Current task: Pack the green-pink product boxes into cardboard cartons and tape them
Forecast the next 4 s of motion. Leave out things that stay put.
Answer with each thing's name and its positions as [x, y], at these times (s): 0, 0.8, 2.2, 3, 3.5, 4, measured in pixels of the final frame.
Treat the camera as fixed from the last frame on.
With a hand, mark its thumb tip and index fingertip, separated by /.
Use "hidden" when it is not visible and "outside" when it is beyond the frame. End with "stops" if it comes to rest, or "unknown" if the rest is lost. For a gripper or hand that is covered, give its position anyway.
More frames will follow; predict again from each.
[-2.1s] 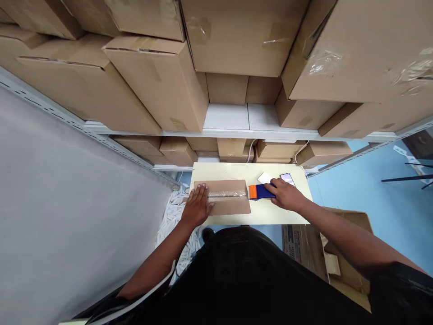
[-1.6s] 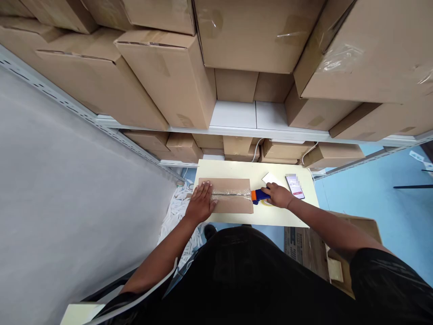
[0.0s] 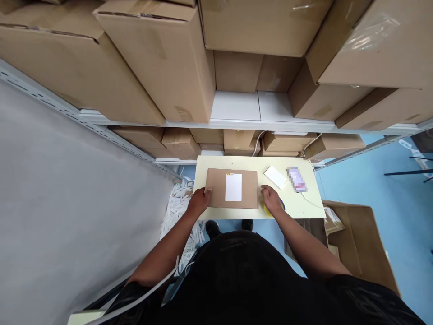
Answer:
blue-orange tape dispenser with yellow roll: [273, 205] [270, 216] [243, 234] [255, 211] [255, 207] [248, 215]
left hand: [209, 188]/[209, 192] [261, 200]/[259, 210] [222, 182]/[215, 173] [231, 213]/[230, 190] [233, 220]/[237, 199] [243, 218]/[240, 194]
right hand: [263, 190]/[260, 189] [277, 221]/[281, 208] [247, 239]/[247, 224] [257, 222]/[256, 209] [258, 213]/[256, 202] [250, 224]/[250, 214]

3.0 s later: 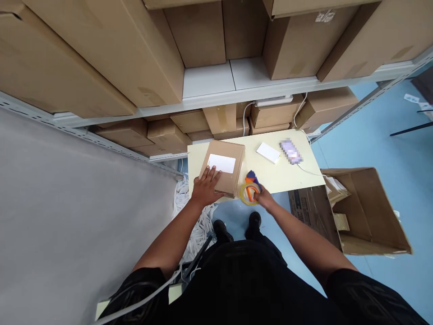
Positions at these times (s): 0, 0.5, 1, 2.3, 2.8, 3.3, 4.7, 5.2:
brown cardboard carton: [222, 167] [216, 171] [218, 171] [213, 161] [214, 158] [212, 157] [213, 163] [218, 163]
blue-orange tape dispenser with yellow roll: [250, 189] [250, 185] [244, 193] [244, 178] [242, 203] [220, 208] [231, 77] [231, 72]
left hand: [226, 193]/[221, 171] [228, 199]/[229, 179] [237, 196]/[232, 174] [223, 192]/[227, 173] [234, 182]/[231, 163] [234, 181]/[229, 162] [199, 169]/[196, 160] [197, 176]/[197, 170]
right hand: [254, 198]/[252, 187] [254, 190]/[251, 180] [248, 202]/[248, 193] [247, 185]/[247, 175] [248, 207]/[244, 191] [224, 205]/[219, 196] [231, 72]/[237, 72] [248, 171]/[244, 174]

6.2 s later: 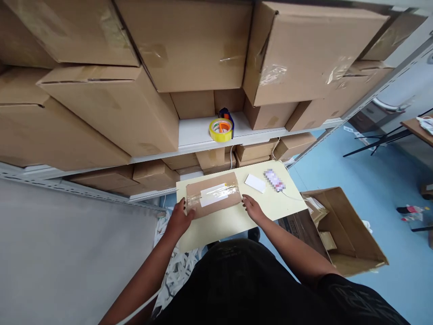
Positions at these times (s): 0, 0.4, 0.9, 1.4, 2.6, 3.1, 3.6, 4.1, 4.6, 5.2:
white shipping label: hidden hidden [253, 182] [253, 180] [260, 184] [273, 187] [277, 198] [287, 186] [258, 183] [224, 216]
left hand: [193, 207]/[187, 198] [258, 198]/[257, 195] [262, 188]/[259, 185] [260, 187]/[257, 189] [253, 179]/[251, 180] [275, 188]/[275, 188] [262, 190]/[262, 182] [271, 179]/[270, 186] [255, 192]/[254, 197] [202, 238]/[207, 235]
right hand: [245, 198]/[242, 197] [270, 214]/[269, 218] [282, 213]/[280, 216] [280, 208]/[278, 211] [277, 206]/[275, 209] [275, 185]/[274, 190] [284, 198]/[287, 202] [298, 182]/[298, 188] [264, 193]/[256, 198] [225, 226]/[219, 216]

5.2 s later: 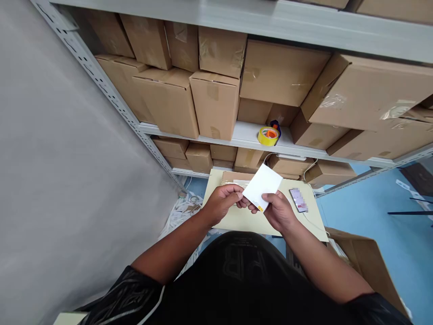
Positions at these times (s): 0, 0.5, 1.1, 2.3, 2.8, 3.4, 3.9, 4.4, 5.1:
brown cardboard carton: [235, 180] [235, 180] [235, 180] [235, 180] [235, 180] [235, 180] [235, 180] [235, 180] [248, 183]
white shipping label: [262, 188] [263, 189] [266, 187] [246, 188] [240, 194] [243, 177] [244, 187] [242, 186] [248, 184]
left hand: [244, 194]/[246, 196] [244, 202]/[244, 206] [251, 198]/[249, 201] [251, 191]/[249, 195] [214, 206]/[214, 208] [172, 217]/[172, 219] [234, 185]/[232, 191] [232, 184]/[227, 181] [230, 185]/[229, 178]
right hand: [261, 195]/[256, 189] [261, 200]/[255, 192] [265, 197]/[259, 191] [252, 194]/[253, 192] [251, 186]/[250, 191] [254, 186]/[252, 189] [260, 195]/[256, 191] [252, 193]/[251, 192] [272, 190]/[271, 187]

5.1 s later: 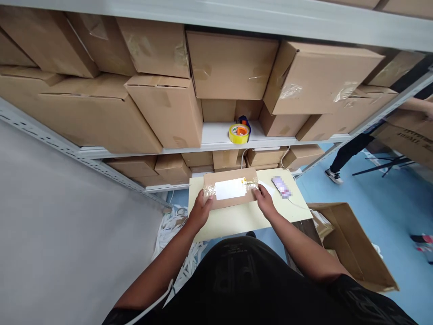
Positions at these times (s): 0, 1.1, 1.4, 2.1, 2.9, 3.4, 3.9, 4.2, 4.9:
brown cardboard carton: [231, 188] [355, 207] [361, 218] [325, 226] stops
white shipping label: [231, 188] [380, 208] [390, 215] [356, 219] hidden hidden hidden hidden hidden
left hand: [211, 196]/[209, 187] [373, 192]/[359, 185] [384, 193]/[372, 187] [322, 179]/[316, 183] [288, 236]/[282, 232] [238, 313]/[233, 297] outside outside outside
right hand: [255, 188]/[254, 185] [421, 238]/[406, 236] [423, 251]/[410, 248] [365, 215]/[356, 216] [325, 201]/[319, 202] [278, 241]/[273, 237] [217, 259]/[217, 254] [184, 300]/[185, 293] outside

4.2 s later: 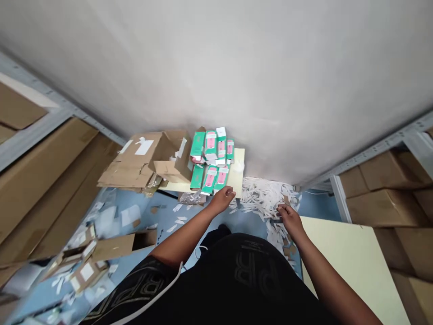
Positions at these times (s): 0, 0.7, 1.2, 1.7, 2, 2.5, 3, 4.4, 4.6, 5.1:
green-pink product box: [198, 144] [198, 144] [198, 144] [194, 142] [188, 137] [226, 159] [278, 216] [366, 283] [371, 284] [370, 288]
left hand: [234, 193]/[233, 191] [198, 188]/[195, 180] [203, 165]/[194, 153] [198, 156]/[190, 146] [191, 155]/[181, 143] [217, 180]/[219, 163] [252, 208]/[261, 204] [354, 275]/[368, 269] [359, 270]/[375, 275] [359, 276]/[358, 281]
right hand: [278, 207]/[276, 207] [228, 186]/[229, 187] [228, 182]/[228, 184] [235, 185]/[235, 187] [231, 182]/[231, 184] [225, 168]/[227, 165] [271, 218]/[273, 215] [341, 275]/[364, 284] [352, 275]/[367, 285] [363, 298]/[383, 304]

